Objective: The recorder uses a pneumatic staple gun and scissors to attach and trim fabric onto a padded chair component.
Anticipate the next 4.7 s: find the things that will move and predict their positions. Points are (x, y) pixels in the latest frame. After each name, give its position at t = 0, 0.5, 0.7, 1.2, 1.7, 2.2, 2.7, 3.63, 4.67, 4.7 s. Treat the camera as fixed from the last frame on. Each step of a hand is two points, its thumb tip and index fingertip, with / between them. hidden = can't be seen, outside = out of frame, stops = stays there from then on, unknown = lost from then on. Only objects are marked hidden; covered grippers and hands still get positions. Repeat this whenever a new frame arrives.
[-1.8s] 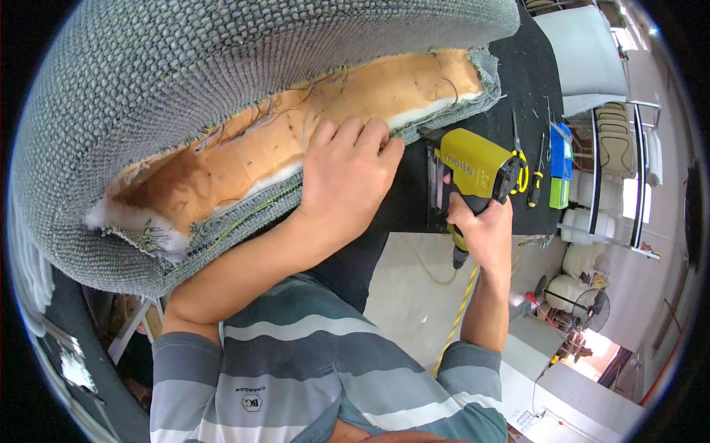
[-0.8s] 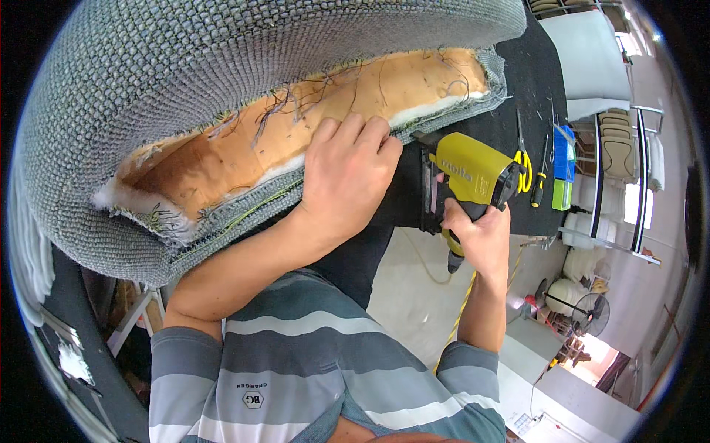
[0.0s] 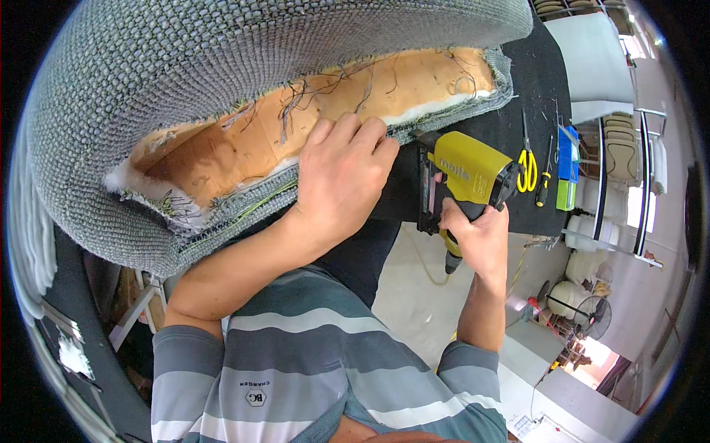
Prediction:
gray fabric-covered padded chair component: (275, 97) (274, 101) (272, 99) (269, 102) (270, 103) (265, 106) (266, 105) (258, 110) (252, 113) (252, 113)
yellow and black pneumatic staple gun: (466, 185) (465, 185) (460, 187) (457, 191) (452, 196) (449, 197) (441, 200) (432, 206) (417, 216) (416, 216)
left hand: (379, 156)/(384, 149) (368, 162)/(375, 153) (367, 160)/(374, 152) (358, 166)/(366, 156) (357, 168)/(366, 159) (346, 175)/(354, 164) (338, 177)/(347, 166) (325, 184)/(331, 174) (313, 192)/(319, 179) (313, 192)/(319, 179)
right hand: (447, 205)/(448, 177) (445, 204)/(445, 177) (441, 208)/(440, 180) (437, 211)/(437, 184) (430, 219)/(431, 191) (430, 216)/(427, 192) (419, 218)/(421, 197) (411, 226)/(409, 206) (391, 241)/(391, 214) (391, 242)/(391, 215)

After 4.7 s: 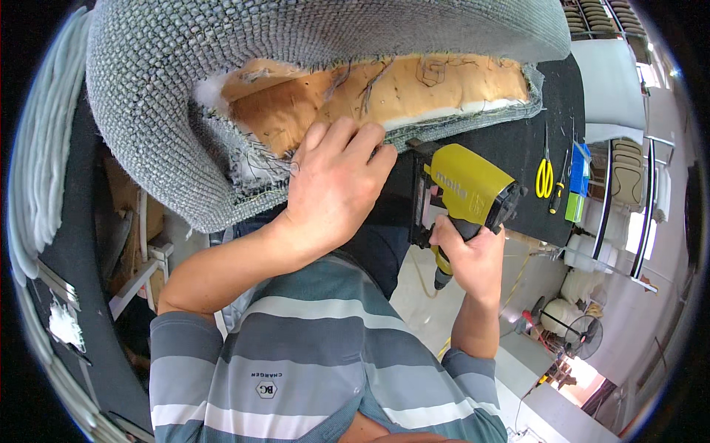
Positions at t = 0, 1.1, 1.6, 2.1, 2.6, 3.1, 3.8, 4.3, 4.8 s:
yellow and black pneumatic staple gun: (464, 198) (455, 204) (451, 204) (442, 209) (442, 210) (436, 216) (434, 206) (424, 213) (420, 215)
left hand: (376, 164)/(385, 152) (360, 171)/(374, 156) (350, 176)/(365, 160) (349, 176)/(361, 161) (335, 180)/(347, 167) (336, 182)/(347, 168) (322, 178)/(327, 167) (322, 178)/(331, 167) (317, 184)/(327, 171)
right hand: (438, 220)/(441, 195) (429, 228)/(432, 201) (425, 228)/(428, 201) (416, 234)/(418, 208) (413, 235)/(416, 204) (404, 242)/(410, 211) (411, 229)/(415, 199) (398, 236)/(405, 204) (393, 240)/(397, 209)

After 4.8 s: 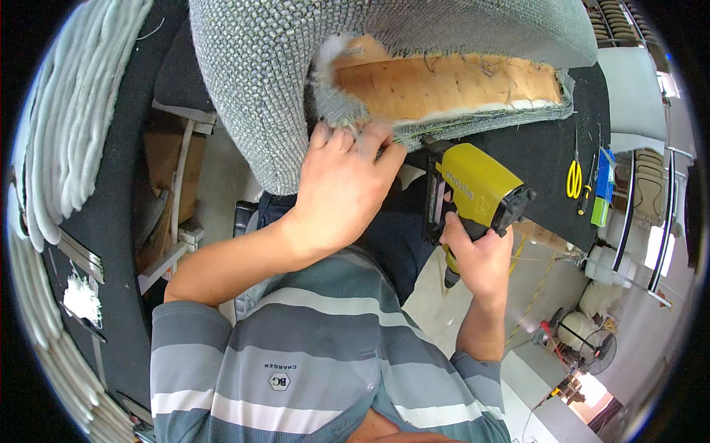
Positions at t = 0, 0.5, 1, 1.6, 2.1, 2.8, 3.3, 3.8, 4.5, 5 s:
yellow and black pneumatic staple gun: (474, 198) (467, 202) (471, 200) (470, 208) (463, 207) (457, 209) (455, 208) (450, 214) (444, 214) (439, 214)
left hand: (384, 162)/(394, 151) (382, 164)/(395, 151) (389, 233)/(398, 210) (374, 156)/(389, 164) (376, 157)/(393, 166) (375, 162)/(392, 170) (365, 167)/(380, 173) (364, 166)/(379, 171) (356, 170)/(367, 171) (354, 172)/(365, 175)
right hand: (448, 220)/(453, 192) (441, 228)/(446, 197) (447, 219)/(448, 190) (443, 229)/(452, 196) (435, 227)/(442, 197) (431, 236)/(436, 201) (429, 233)/(432, 203) (420, 245)/(426, 208) (417, 239)/(420, 208) (412, 240)/(415, 210)

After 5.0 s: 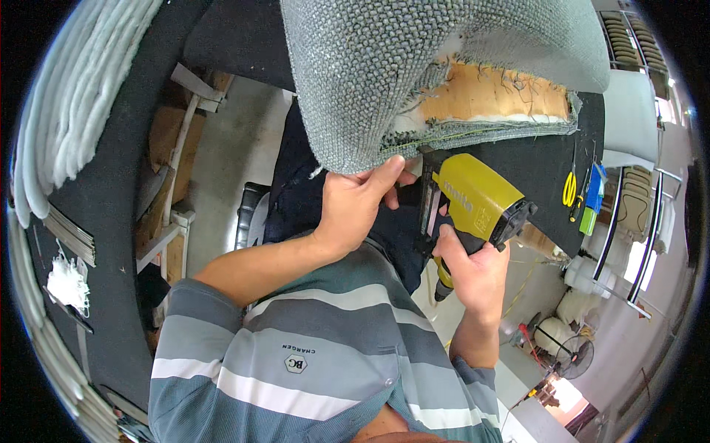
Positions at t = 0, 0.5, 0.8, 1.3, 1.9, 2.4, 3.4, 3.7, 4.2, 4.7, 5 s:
gray fabric-covered padded chair component: (437, 70) (435, 69) (435, 67) (434, 68) (434, 65) (435, 67) (432, 68) (432, 73) (425, 58) (444, 10) outside
yellow and black pneumatic staple gun: (472, 207) (461, 211) (458, 211) (452, 213) (446, 216) (440, 220) (434, 219) (439, 223) (558, 189) (560, 165) (560, 173)
left hand: (398, 160)/(404, 165) (395, 161)/(401, 166) (391, 163)/(399, 167) (389, 167)/(398, 171) (380, 166)/(391, 180) (380, 168)/(390, 181) (372, 175)/(380, 182) (367, 175)/(375, 183) (340, 153)/(339, 143) (343, 118)/(342, 116) outside
right hand: (445, 229)/(450, 201) (436, 238)/(442, 205) (432, 238)/(437, 207) (428, 240)/(434, 209) (425, 241)/(430, 207) (422, 242)/(427, 211) (412, 246)/(419, 216) (411, 245)/(414, 217) (538, 194)/(553, 172) (528, 156)/(546, 148) (521, 159)/(539, 149)

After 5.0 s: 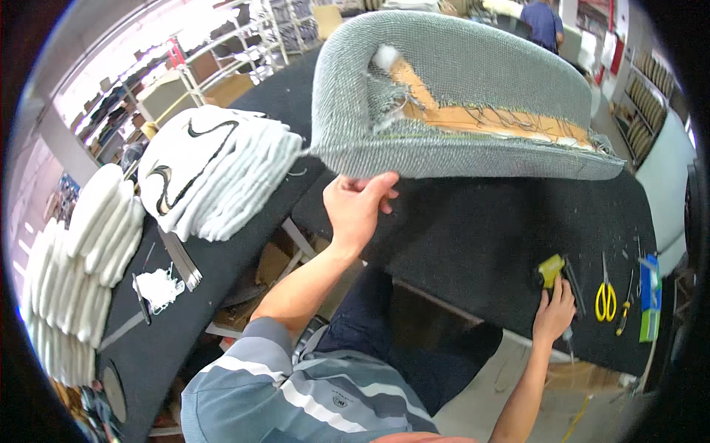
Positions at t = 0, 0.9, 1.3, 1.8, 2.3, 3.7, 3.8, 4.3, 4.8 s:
gray fabric-covered padded chair component: (455, 102) (452, 31) (456, 38) (446, 36) (431, 37) (410, 109) (412, 138) (407, 188) (418, 195)
left hand: (386, 173)/(387, 183) (330, 31)/(334, 64) (313, 30)/(318, 63) (301, 44)/(310, 73) (301, 61)/(310, 86) (295, 152)/(300, 168) (296, 181)/(299, 197) (389, 231)/(388, 220) (403, 228)/(404, 222)
right hand: (546, 293)/(560, 275) (545, 295)/(559, 278) (544, 295)/(559, 279) (545, 294)/(559, 278) (547, 295)/(560, 280) (437, 146)/(442, 139) (420, 183)/(425, 177) (470, 246)/(471, 238) (491, 249)/(492, 242)

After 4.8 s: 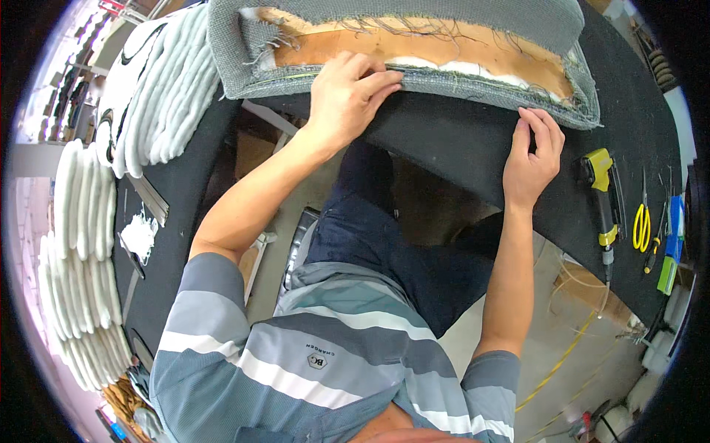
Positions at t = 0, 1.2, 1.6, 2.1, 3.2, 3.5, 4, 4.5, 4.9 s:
gray fabric-covered padded chair component: (408, 39) (432, 31) (446, 27) (443, 25) (396, 24) (395, 17) hidden hidden hidden
left hand: (391, 86)/(391, 78) (465, 93)/(471, 85) (536, 115)/(540, 106) (553, 119)/(559, 113) (275, 103)/(276, 91) (279, 102)/(280, 80) outside outside unknown
right hand: (521, 120)/(522, 111) (536, 130)/(540, 124) (547, 140)/(553, 134) (552, 141)/(558, 137) (551, 129)/(561, 124) (561, 118)/(558, 108) unknown

